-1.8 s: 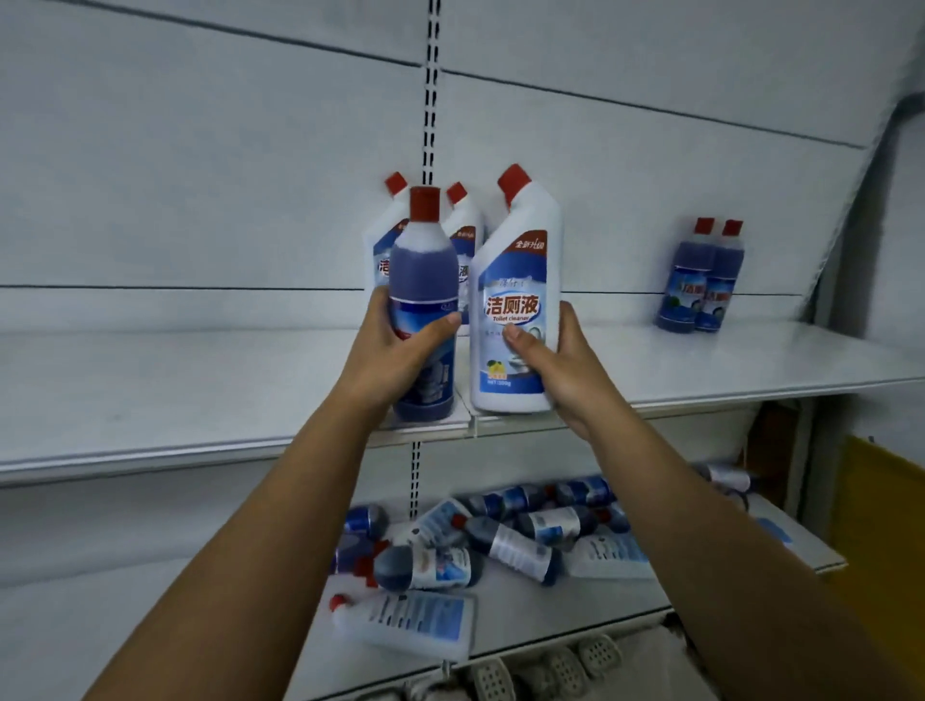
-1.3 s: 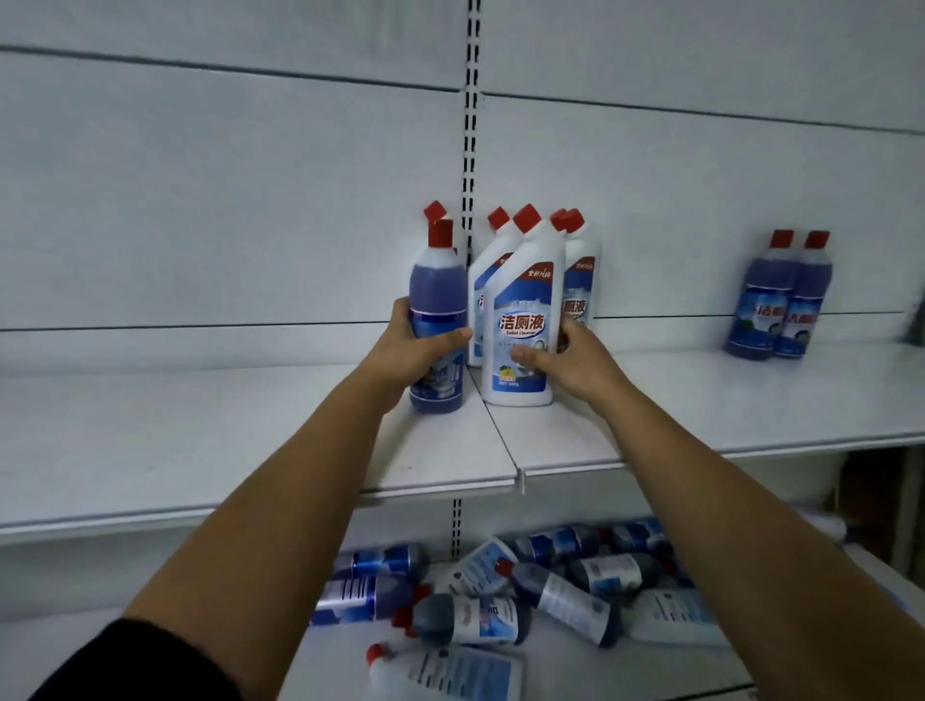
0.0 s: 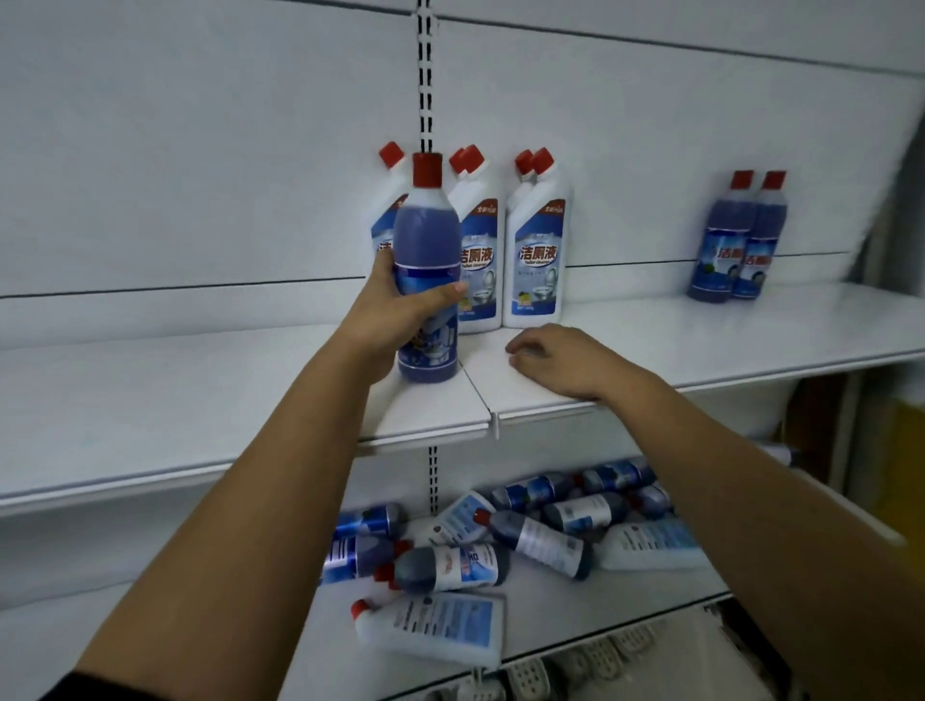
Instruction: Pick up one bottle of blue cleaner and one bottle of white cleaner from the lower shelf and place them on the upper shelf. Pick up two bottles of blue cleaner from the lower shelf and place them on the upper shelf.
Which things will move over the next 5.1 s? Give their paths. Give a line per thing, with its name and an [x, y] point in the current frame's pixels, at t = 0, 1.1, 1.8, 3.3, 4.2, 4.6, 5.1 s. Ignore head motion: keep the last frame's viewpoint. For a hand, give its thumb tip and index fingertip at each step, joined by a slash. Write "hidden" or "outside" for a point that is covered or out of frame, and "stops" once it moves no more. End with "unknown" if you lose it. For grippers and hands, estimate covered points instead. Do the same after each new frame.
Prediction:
blue cleaner bottle with blue label: [426, 275] [830, 260] [829, 243] [791, 237] stops
white angled-neck cleaner bottle: [435, 624] [435, 624] [435, 624] [435, 624] [435, 624] [435, 624] [408, 623]
left hand: [463, 286]/[425, 254] [875, 271]/[824, 246] [856, 255]/[820, 219] [843, 347]/[798, 335] [462, 572]/[443, 554] [353, 604]/[340, 592] [326, 597]/[332, 547]
right hand: [511, 356]/[506, 349] [905, 340]/[886, 341] [858, 318]/[838, 313] [870, 339]/[836, 333] [594, 537]/[573, 532] [474, 602]/[464, 591] [460, 647]/[439, 599]

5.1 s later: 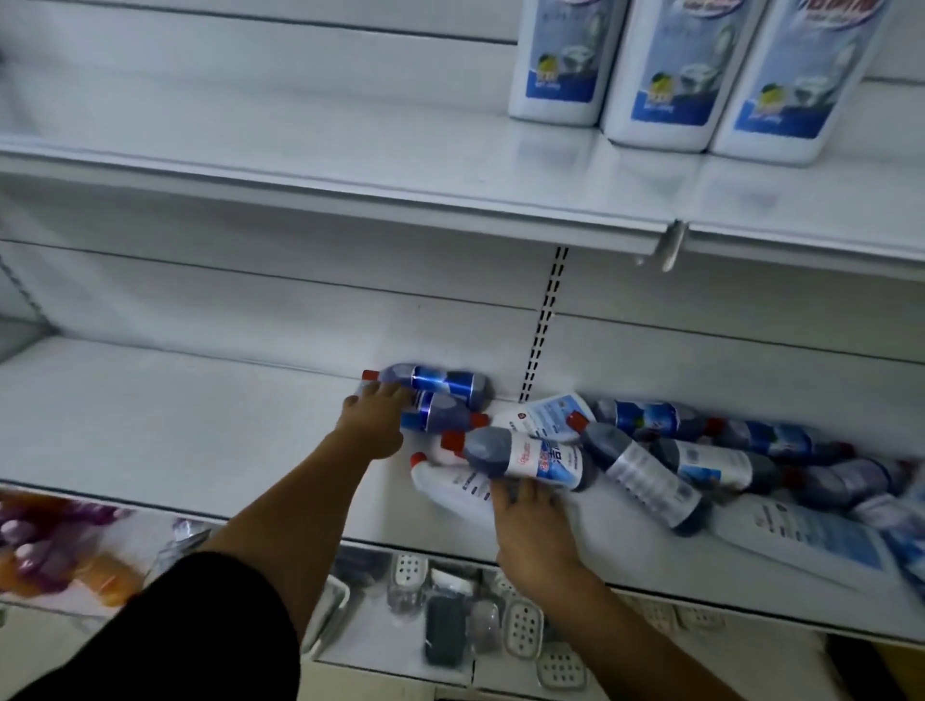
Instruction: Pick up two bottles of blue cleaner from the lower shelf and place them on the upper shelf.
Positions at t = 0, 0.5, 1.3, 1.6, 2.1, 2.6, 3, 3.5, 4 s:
blue cleaner bottle with blue label: [426, 413] [363, 412] [350, 440] [327, 432] [199, 486] hidden hidden outside outside
white angled-neck cleaner bottle: [465, 491] [460, 469] [451, 452] [434, 448] [362, 522] hidden hidden outside outside
left hand: [393, 434]/[410, 392] [373, 424]/[350, 412] [354, 417]/[361, 434] [336, 413]/[350, 426] [195, 454]/[242, 484] unknown
right hand: [513, 537]/[504, 482] [475, 502]/[486, 460] [441, 458]/[448, 453] [398, 463]/[431, 445] [270, 587]/[344, 517] unknown

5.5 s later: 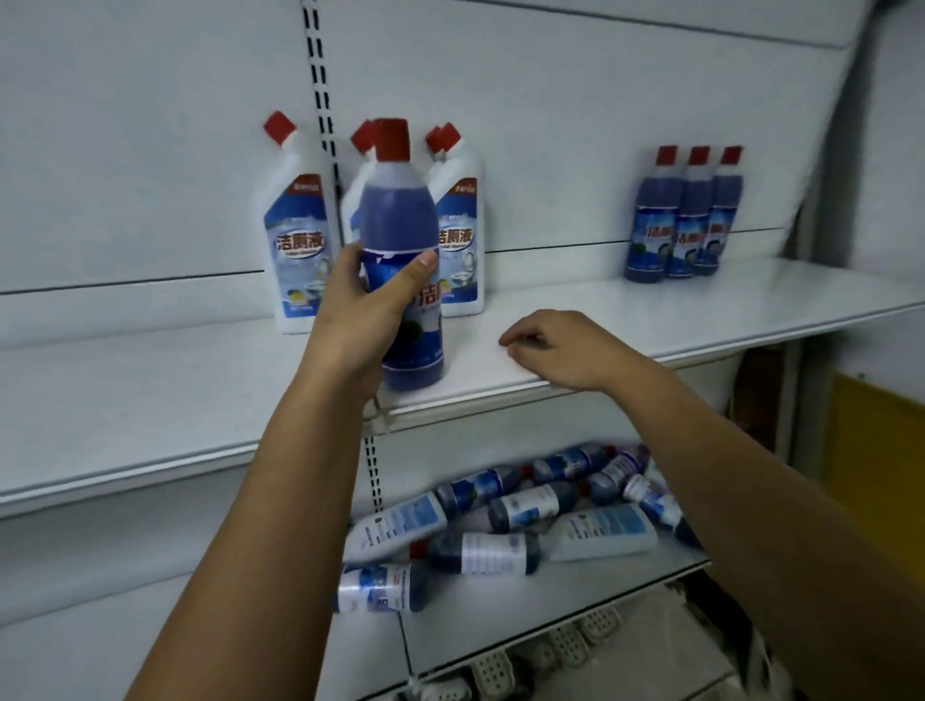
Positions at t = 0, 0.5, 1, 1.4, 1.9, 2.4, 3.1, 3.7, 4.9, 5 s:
blue cleaner bottle with blue label: [400, 263] [644, 243] [737, 226] [743, 220] [742, 217] [749, 217] stops
blue cleaner bottle with blue label: [294, 538] [294, 538] [294, 538] [294, 538] [294, 538] [294, 538] [294, 538] [294, 538] [281, 538] [266, 542]
left hand: [428, 250]/[392, 234] [691, 234]/[642, 227] [784, 220]/[738, 196] [776, 219]/[749, 186] [762, 217]/[741, 165] [737, 301]/[705, 303] [542, 381]/[499, 369] [268, 547]/[265, 522] [281, 525]/[271, 552] [254, 536]/[257, 560]
right hand: [514, 347]/[499, 342] [735, 316]/[717, 312] [781, 292]/[765, 291] [783, 287]/[765, 284] [786, 288]/[765, 282] [792, 295]/[766, 286] [661, 340]/[638, 338] [424, 505]/[408, 499] [357, 609]/[377, 563] [354, 593]/[384, 562]

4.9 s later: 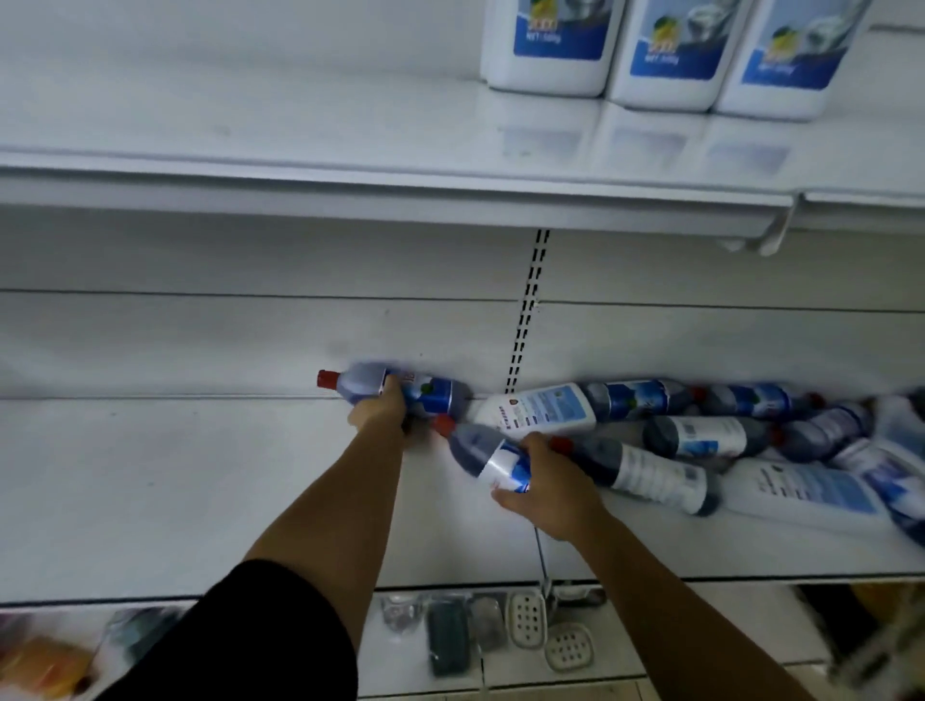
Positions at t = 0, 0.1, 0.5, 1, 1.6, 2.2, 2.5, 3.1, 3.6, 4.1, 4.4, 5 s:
blue cleaner bottle with blue label: [405, 390] [390, 390] [362, 412] [110, 610] hidden hidden hidden hidden hidden outside outside hidden
dark blue cleaner bottle with white label: [499, 463] [516, 468] [481, 466] [348, 657] hidden hidden hidden hidden hidden outside outside outside
left hand: [411, 377]/[395, 402] [383, 381]/[381, 406] [352, 381]/[375, 405] [15, 504]/[204, 547] unknown
right hand: [491, 491]/[517, 448] [493, 474]/[526, 449] [463, 455]/[464, 466] outside/[353, 560] unknown

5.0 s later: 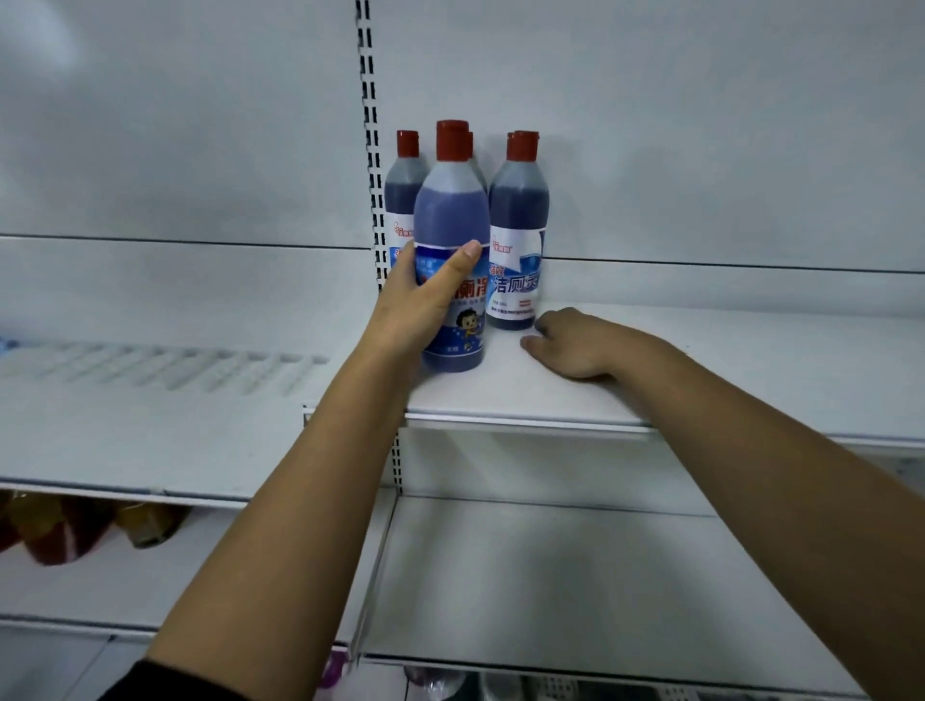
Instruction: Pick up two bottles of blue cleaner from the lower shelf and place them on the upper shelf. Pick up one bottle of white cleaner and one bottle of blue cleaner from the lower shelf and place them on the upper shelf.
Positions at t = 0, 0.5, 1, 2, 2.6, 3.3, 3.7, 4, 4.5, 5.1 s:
blue cleaner bottle with blue label: [452, 253] [595, 272] outside outside outside outside outside stops
left hand: [479, 241]/[459, 237] [636, 257]/[607, 265] outside outside outside outside outside outside outside outside
right hand: [523, 334]/[539, 318] [691, 386]/[677, 376] outside outside outside outside outside outside outside outside

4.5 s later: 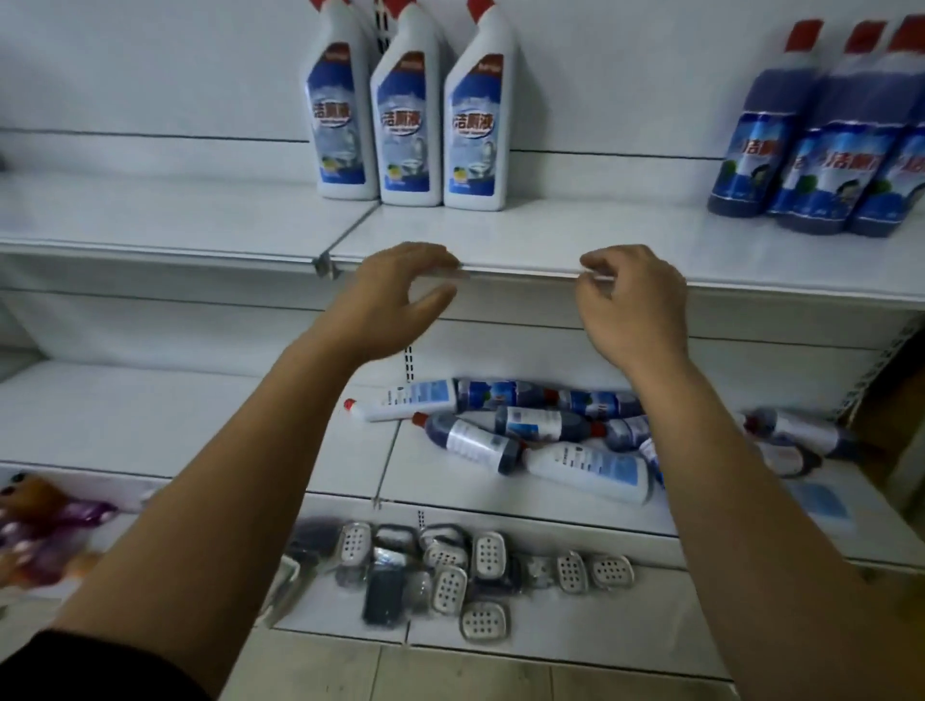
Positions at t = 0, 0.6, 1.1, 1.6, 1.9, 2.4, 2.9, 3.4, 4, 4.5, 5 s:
white angled-neck cleaner bottle: [409, 399] [409, 399] [410, 396] [378, 400] [375, 416] [309, 465] [346, 297] [394, 193] [244, 134] [328, 119] [464, 118]
dark blue cleaner bottle with white label: [471, 441] [471, 441] [462, 445] [480, 429] [465, 423] [445, 426] [519, 247] [572, 174] [504, 165] [533, 148] [551, 151]
left hand: [452, 283]/[456, 258] [380, 401]/[377, 414] [391, 389]/[385, 403] [355, 380]/[367, 384] [364, 360]/[393, 392] [289, 374]/[336, 421] [328, 233]/[369, 232] [382, 83]/[378, 96] [256, 58]/[233, 49] [342, 62]/[325, 62] [478, 85]/[457, 68]
right hand: [588, 271]/[579, 259] [486, 414]/[489, 401] [451, 451]/[465, 427] [455, 418]/[478, 410] [438, 415]/[450, 409] [417, 427]/[400, 427] [494, 254]/[467, 256] [532, 192]/[523, 178] [425, 175]/[472, 138] [478, 144]/[508, 120] [506, 151]/[531, 127]

